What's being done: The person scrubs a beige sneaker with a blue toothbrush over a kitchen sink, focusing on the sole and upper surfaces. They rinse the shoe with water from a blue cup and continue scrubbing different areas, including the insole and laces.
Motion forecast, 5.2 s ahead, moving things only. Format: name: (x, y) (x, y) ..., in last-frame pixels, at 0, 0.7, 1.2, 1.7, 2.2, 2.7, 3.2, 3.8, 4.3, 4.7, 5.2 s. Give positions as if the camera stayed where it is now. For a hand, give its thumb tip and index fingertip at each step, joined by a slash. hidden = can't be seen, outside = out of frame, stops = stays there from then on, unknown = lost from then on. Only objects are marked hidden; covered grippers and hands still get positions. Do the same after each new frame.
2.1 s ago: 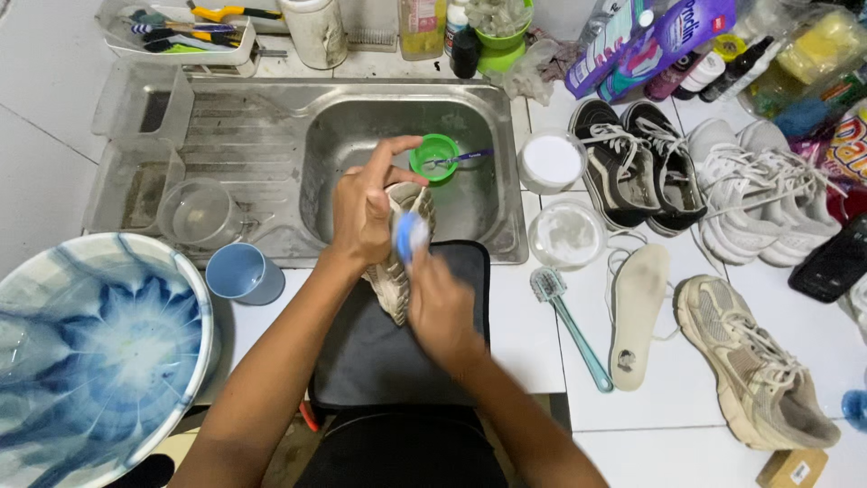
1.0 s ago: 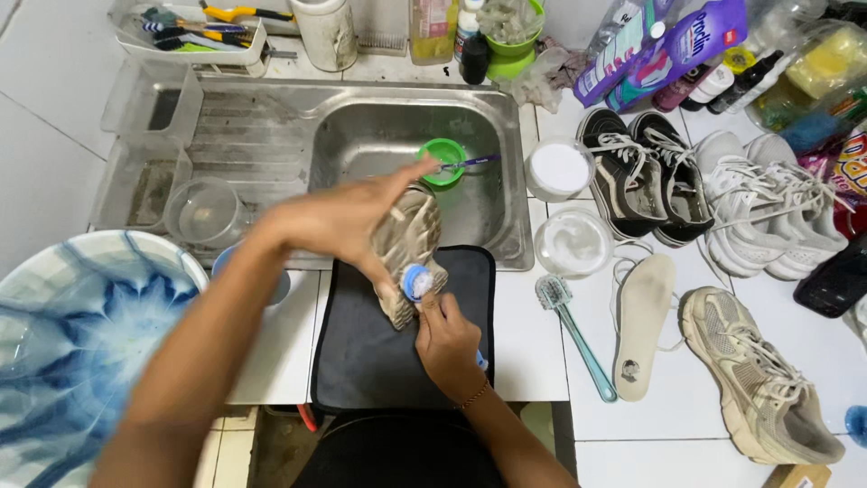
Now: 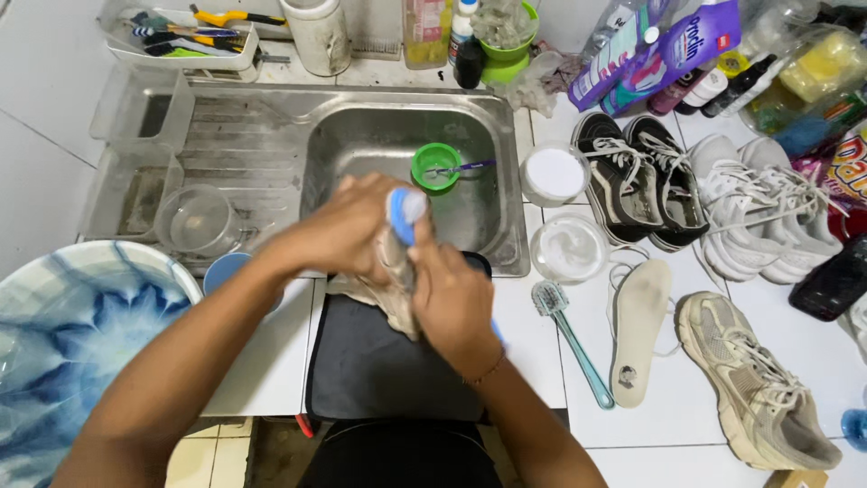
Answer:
beige sneaker: (392, 275) (400, 274) (408, 268) (407, 270) (390, 278) (379, 275) (393, 286) (400, 270) (398, 273) (383, 271) (380, 268)
blue long-handled scrub brush: (438, 253) (456, 274) (461, 335) (458, 344) (430, 253) (421, 279) (455, 282) (433, 303) (437, 301) (430, 325) (423, 313)
left hand: (390, 298)/(422, 207) (393, 299)/(435, 216) (399, 285)/(450, 216) (385, 299)/(445, 228) (396, 324)/(407, 227) (390, 322)/(397, 231) (403, 329)/(412, 235) (399, 330)/(408, 233) (393, 326)/(409, 225) (375, 321)/(392, 221) (368, 320)/(385, 216)
right hand: (423, 262)/(415, 225) (418, 262)/(415, 224) (427, 323)/(434, 285) (446, 356)/(433, 348) (415, 264)/(421, 229) (396, 287)/(394, 262) (422, 283)/(422, 231) (401, 302)/(399, 284) (396, 299)/(398, 264) (401, 326)/(400, 298) (394, 312)/(389, 281)

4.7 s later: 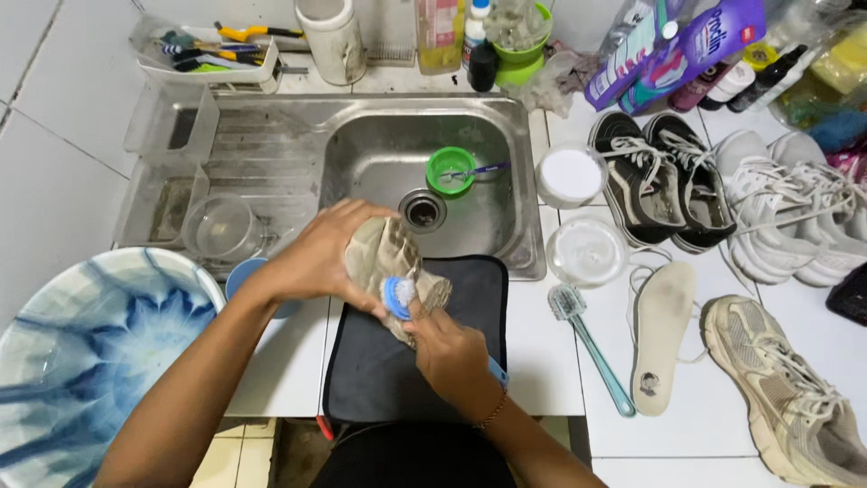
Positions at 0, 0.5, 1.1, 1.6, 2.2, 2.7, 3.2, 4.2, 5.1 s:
beige sneaker: (392, 275) (389, 272) (377, 286) (393, 295) (401, 299) (396, 298) (403, 294) (396, 290) (384, 316)
blue long-handled scrub brush: (439, 329) (433, 317) (432, 322) (443, 298) (418, 334) (426, 302) (427, 315) (421, 320) (475, 297)
left hand: (383, 325)/(400, 226) (378, 324)/(394, 221) (354, 335)/(373, 236) (378, 348)/(385, 252) (376, 348)/(374, 278) (387, 346)/(377, 290) (372, 344)/(375, 265) (364, 334)/(366, 264) (379, 371)/(368, 294)
right hand: (411, 330)/(409, 302) (403, 316)/(398, 286) (400, 329)/(395, 308) (439, 303)/(443, 276) (394, 341)/(382, 334) (405, 292)/(399, 255) (403, 306)/(399, 267) (407, 323)/(392, 281) (436, 297)/(440, 302)

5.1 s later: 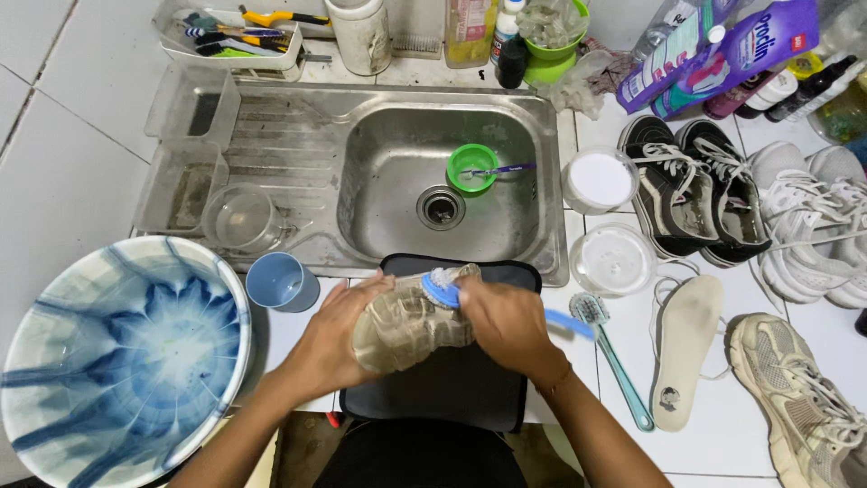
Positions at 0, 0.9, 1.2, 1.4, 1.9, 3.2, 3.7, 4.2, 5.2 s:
beige sneaker: (408, 321) (418, 333) (423, 334) (417, 339) (418, 336) (415, 330) (414, 323) stops
blue long-handled scrub brush: (501, 306) (496, 295) (491, 292) (482, 299) (492, 297) (490, 303) (495, 302) (501, 300) (509, 303)
left hand: (400, 377)/(392, 298) (415, 384)/(407, 309) (418, 387)/(411, 307) (420, 387)/(415, 309) (411, 392)/(409, 309) (409, 379)/(405, 308) (405, 385)/(406, 295) (413, 375)/(406, 291) (409, 377)/(408, 290)
right hand: (462, 305)/(463, 308) (456, 261)/(462, 307) (453, 257)/(452, 302) (438, 266)/(446, 310) (455, 265)/(453, 310) (443, 272)/(449, 297) (443, 286)/(452, 299) (452, 275)/(457, 304) (454, 276)/(467, 314)

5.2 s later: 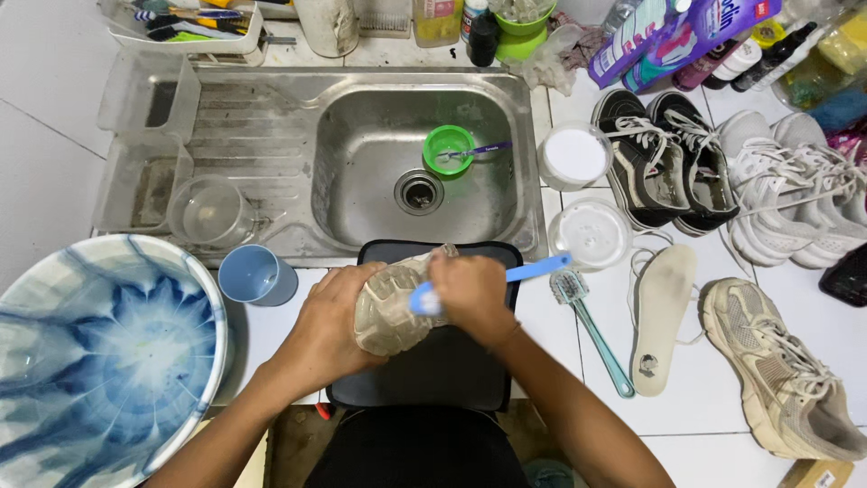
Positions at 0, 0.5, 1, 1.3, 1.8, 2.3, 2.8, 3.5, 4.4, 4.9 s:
blue long-handled scrub brush: (488, 281) (468, 287) (485, 285) (480, 270) (494, 265) (466, 269) (507, 263) (508, 313) (485, 295) (521, 260)
left hand: (391, 361)/(384, 274) (395, 360)/(388, 275) (389, 355)/(389, 273) (382, 350)/(378, 264) (379, 353)/(375, 274) (373, 372)/(361, 284) (378, 365)/(369, 281) (373, 367)/(363, 288) (378, 372)/(372, 293) (373, 368)/(401, 288)
right hand: (431, 258)/(446, 295) (416, 265)/(422, 302) (428, 269)/(446, 302) (434, 251)/(439, 284) (441, 255)/(450, 272) (399, 268)/(424, 301) (449, 260)/(470, 289) (460, 293)/(472, 321) (440, 272)/(450, 305) (521, 201)/(503, 259)

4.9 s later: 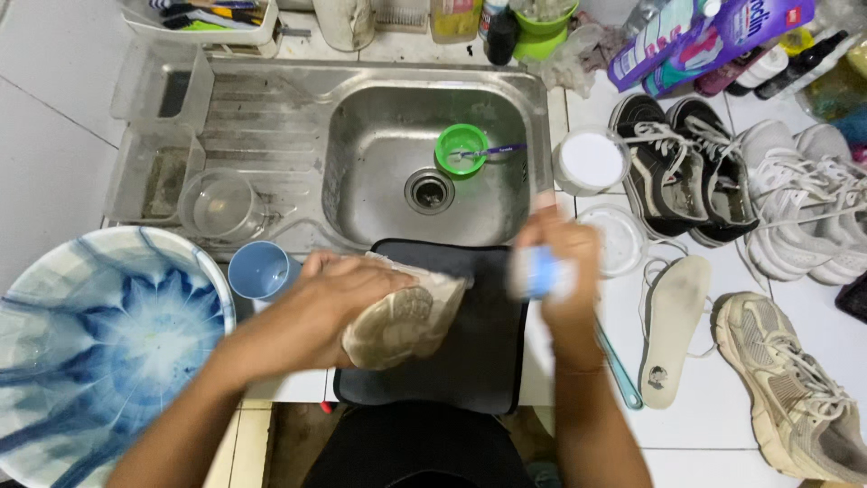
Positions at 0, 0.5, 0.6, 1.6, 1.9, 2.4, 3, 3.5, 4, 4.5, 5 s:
beige sneaker: (398, 314) (409, 285) (404, 284) (228, 246) (234, 267) (241, 286) (400, 301) (412, 314) stops
blue long-handled scrub brush: (543, 272) (647, 316) (659, 323) (542, 377) (555, 340) (430, 340) (655, 334) (700, 295) (498, 331) (512, 367) (514, 324)
black square mat: (435, 327) (435, 327) (435, 327) (434, 329) (458, 330) (429, 328) stops
left hand: (386, 374)/(417, 295) (403, 332)/(420, 265) (392, 322)/(414, 240) (127, 362)/(108, 267) (128, 379)/(106, 285) (138, 391)/(120, 307) (351, 341)/(311, 274) (363, 347)/(365, 307) (364, 348)/(364, 310) (365, 340)/(368, 309) (370, 346)/(368, 313)
right hand: (546, 213)/(524, 270) (596, 241)/(593, 288) (610, 251)/(598, 299) (470, 367)/(492, 313) (480, 327)/(494, 284) (350, 356)/(363, 311) (599, 277)/(606, 289) (635, 255)/(626, 268) (467, 333)/(468, 342) (479, 361)/(474, 317) (484, 313)/(486, 281)

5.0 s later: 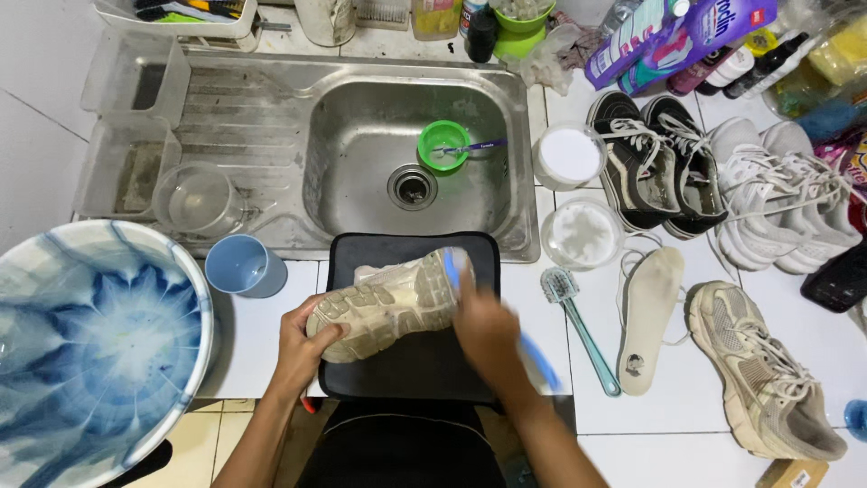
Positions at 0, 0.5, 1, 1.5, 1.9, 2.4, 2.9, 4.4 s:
blue long-handled scrub brush: (494, 314) (505, 285) (517, 293) (548, 337) (492, 346) (485, 349) (466, 301) (504, 328)
left hand: (350, 338)/(348, 305) (347, 330)/(347, 304) (346, 331)/(343, 311) (346, 322)/(346, 305) (338, 318)/(340, 303) (344, 328)/(347, 309) stops
right hand: (465, 304)/(466, 272) (466, 270)/(466, 240) (480, 280)/(478, 258) (495, 317)/(503, 315) (457, 342)/(447, 294) (433, 335)/(438, 299) (418, 286)/(418, 257) (478, 299)/(481, 281)

